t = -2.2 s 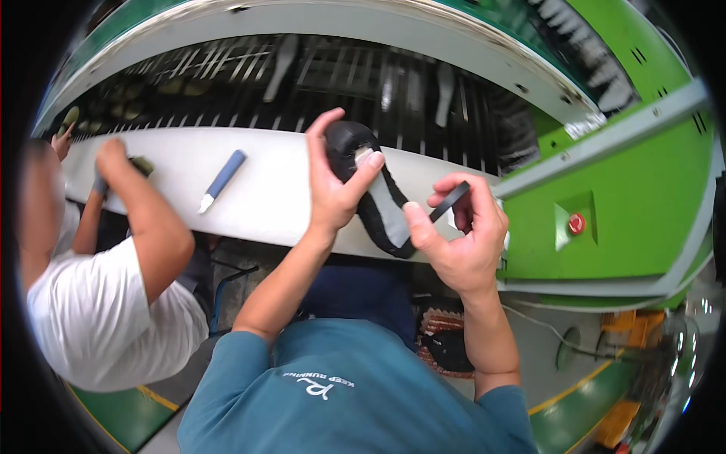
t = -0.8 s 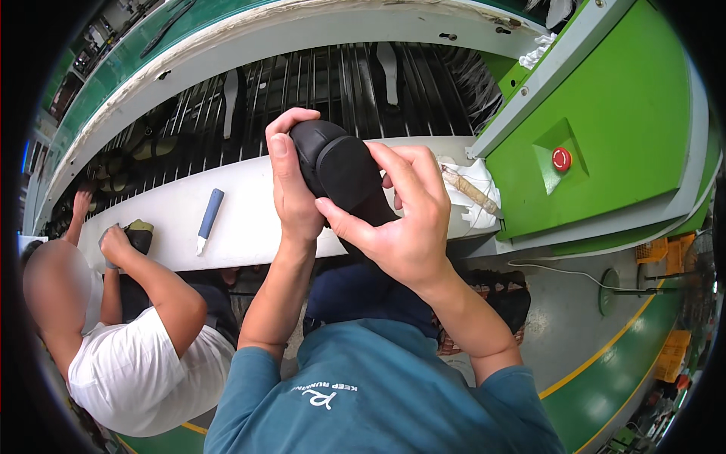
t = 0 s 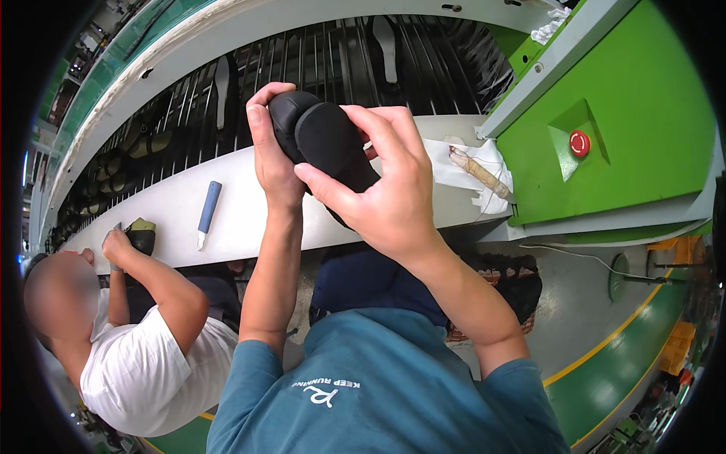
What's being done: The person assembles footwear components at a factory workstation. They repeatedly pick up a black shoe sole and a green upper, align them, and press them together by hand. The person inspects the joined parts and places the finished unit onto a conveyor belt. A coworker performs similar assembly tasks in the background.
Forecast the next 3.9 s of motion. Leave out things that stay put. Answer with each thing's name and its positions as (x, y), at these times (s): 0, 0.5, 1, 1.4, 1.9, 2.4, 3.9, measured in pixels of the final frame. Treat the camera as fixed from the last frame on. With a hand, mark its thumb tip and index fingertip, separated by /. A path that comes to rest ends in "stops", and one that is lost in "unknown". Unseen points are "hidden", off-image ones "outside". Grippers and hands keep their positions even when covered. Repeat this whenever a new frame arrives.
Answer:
black perforated shoe upper on green last: (301, 131) (299, 121) (297, 118) (300, 118) (302, 124) (273, 171) (348, 206)
black rubber shoe sole: (337, 153) (334, 146) (336, 144) (340, 146) (343, 155) (308, 202) (368, 235)
left hand: (248, 108)/(287, 87) (252, 100)/(292, 83) (255, 100)/(296, 83) (259, 98)/(303, 78) (329, 131)/(297, 85) (292, 190)/(260, 133) (291, 240)/(282, 213)
right hand: (314, 171)/(347, 110) (308, 158)/(343, 105) (310, 160)/(345, 109) (311, 158)/(351, 105) (322, 169)/(351, 113) (304, 215)/(308, 161) (314, 259)/(290, 224)

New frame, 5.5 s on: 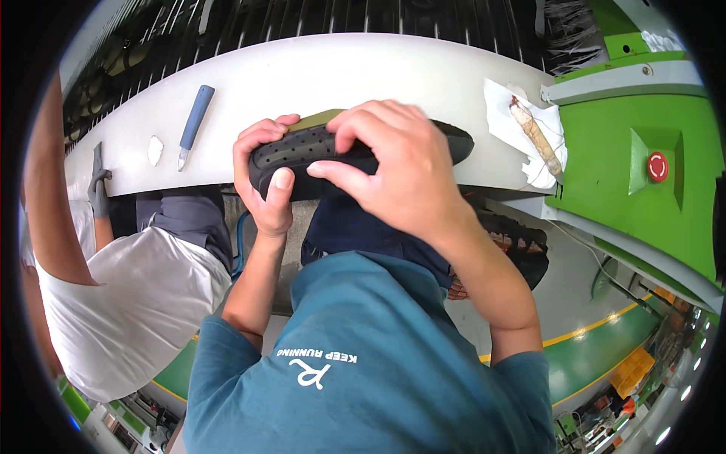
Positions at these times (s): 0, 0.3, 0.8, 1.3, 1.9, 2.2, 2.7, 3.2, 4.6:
black perforated shoe upper on green last: (340, 138) (352, 133) (354, 133) (365, 127) (382, 122) (382, 119) (310, 30) (387, 124) (391, 112)
black rubber shoe sole: (335, 176) (353, 171) (358, 175) (366, 172) (389, 165) (393, 155) (314, 64) (380, 153) (375, 143)
left hand: (287, 172)/(273, 133) (304, 161)/(289, 133) (337, 168)/(313, 149) (340, 170)/(332, 126) (372, 162)/(385, 106) (374, 157)/(387, 102) (381, 147)/(340, 58) (340, 161)/(330, 116) (342, 129)/(326, 117)
right hand: (330, 171)/(352, 149) (385, 165)/(404, 144) (380, 161)/(405, 141) (390, 151)/(414, 112) (416, 133)/(415, 103) (431, 124)/(425, 95) (381, 107)/outside (394, 156)/(420, 134) (378, 140)/(414, 119)

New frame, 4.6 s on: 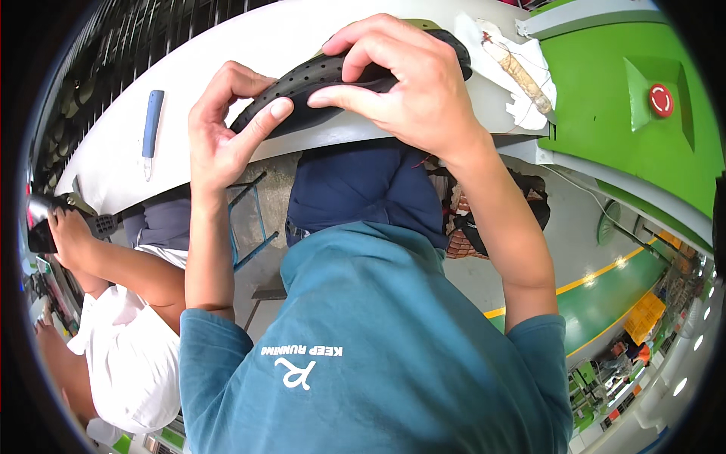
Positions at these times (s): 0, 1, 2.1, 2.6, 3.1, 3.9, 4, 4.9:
black perforated shoe upper on green last: (335, 75) (352, 58) (395, 65) (390, 53) (380, 49) (389, 107) (379, 116) (191, 88)
black rubber shoe sole: (323, 113) (331, 96) (389, 96) (384, 86) (374, 85) (390, 180) (375, 197) (257, 104)
left hand: (285, 106)/(267, 97) (328, 76)/(324, 49) (371, 86)/(339, 65) (372, 65)/(339, 48) (376, 65)/(340, 41) (390, 176)/(253, 50) (428, 215)/(207, 30) unknown
right hand: (324, 109)/(360, 77) (350, 83)/(397, 48) (424, 97)/(446, 86) (419, 80)/(439, 55) (399, 67)/(409, 42) (384, 296)/outside (449, 371)/outside outside

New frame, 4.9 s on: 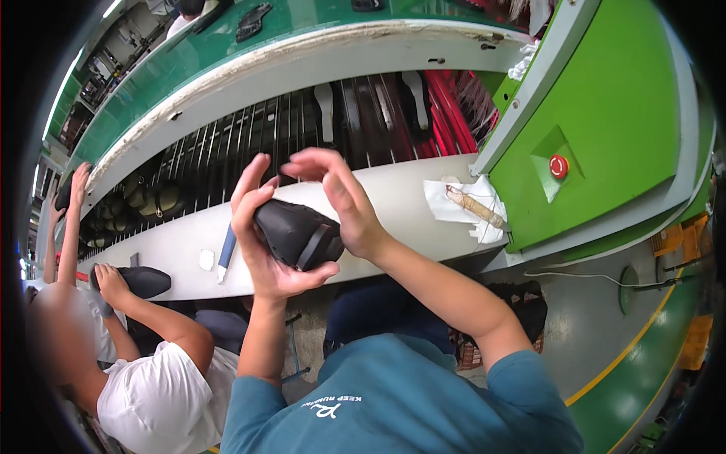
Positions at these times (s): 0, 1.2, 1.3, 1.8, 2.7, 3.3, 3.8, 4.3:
black perforated shoe upper on green last: (289, 229) (300, 255) (298, 255) (289, 225) (141, 159) (192, 45) (186, 54) (186, 54)
black rubber shoe sole: (320, 246) (307, 279) (305, 278) (289, 243) (159, 184) (202, 55) (193, 65) (193, 65)
black rubber shoe sole: (253, 20) (253, 20) (253, 20) (253, 20) (253, 20) (253, 20) (247, 18) (411, 101)
left hand: (344, 261)/(264, 182) (275, 301)/(305, 211) (273, 301)/(304, 215) (252, 256)/(287, 195) (107, 212)/(70, 185) (203, 55)/(191, 55) (251, 29)/(242, 19) (312, 168)/(301, 145)
right hand: (331, 174)/(298, 158) (320, 297)/(291, 238) (318, 295)/(290, 239) (303, 238)/(284, 217) (376, 228)/(374, 225) (376, 229)/(376, 228) (377, 229)/(377, 226) (427, 145)/(398, 134)

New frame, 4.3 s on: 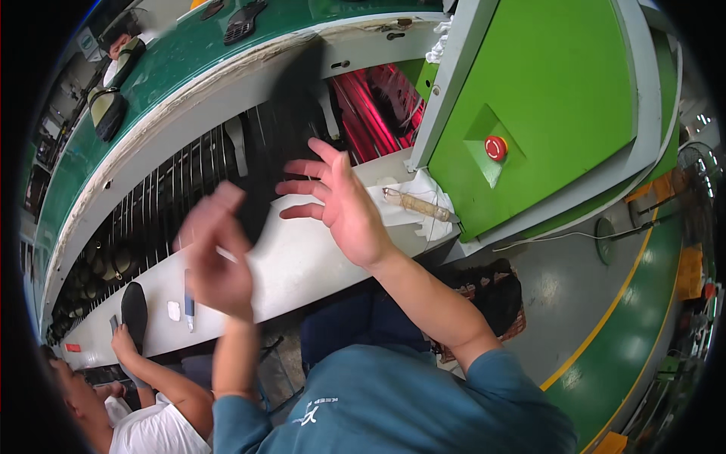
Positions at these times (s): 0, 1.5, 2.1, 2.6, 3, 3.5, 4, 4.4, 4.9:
black rubber shoe sole: (278, 136) (335, 218) (337, 221) (344, 220) (362, 217) (351, 260) (346, 264) (340, 265) (311, 259)
black perforated shoe upper on green last: (330, 113) (326, 121) (260, 161) (239, 252) (268, 248) (262, 240) (262, 244) (255, 237) (253, 218)
left hand: (228, 215)/(210, 196) (306, 83)/(300, 73) (212, 143)/(221, 139) (233, 262)/(219, 218) (284, 245)/(269, 210) (284, 235)/(280, 203) (289, 239)/(279, 211) (278, 224)/(272, 192) (270, 242)/(272, 184)
right hand: (339, 160)/(310, 153) (336, 220)/(353, 233) (339, 214)/(342, 222) (349, 208)/(349, 215) (371, 217)/(367, 214) (362, 276)/(357, 260) (355, 282)/(346, 257) (349, 282)/(342, 262) (325, 272)/(323, 271)

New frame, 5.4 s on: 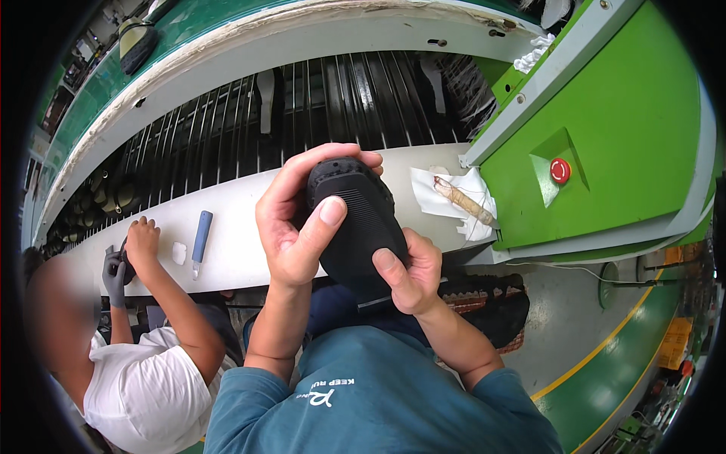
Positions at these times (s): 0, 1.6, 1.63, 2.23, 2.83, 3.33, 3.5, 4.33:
black rubber shoe sole: (361, 236) (357, 237) (357, 237) (359, 243) (357, 258) (362, 266) (362, 256) (374, 182)
black perforated shoe upper on green last: (344, 176) (342, 181) (342, 181) (345, 188) (341, 215) (345, 218) (350, 208) (341, 194)
left hand: (342, 204)/(347, 144) (319, 203)/(347, 152) (332, 205)/(347, 152) (333, 209)/(349, 161) (339, 230)/(346, 190) (362, 234)/(358, 197) (356, 231)/(361, 176) (298, 119)/(358, 121)
right hand: (374, 255)/(369, 252) (372, 258)/(365, 249) (372, 259)/(365, 249) (372, 263)/(366, 251) (368, 276)/(373, 275) (372, 279)/(377, 278) (377, 270)/(380, 272) (351, 158)/(370, 166)

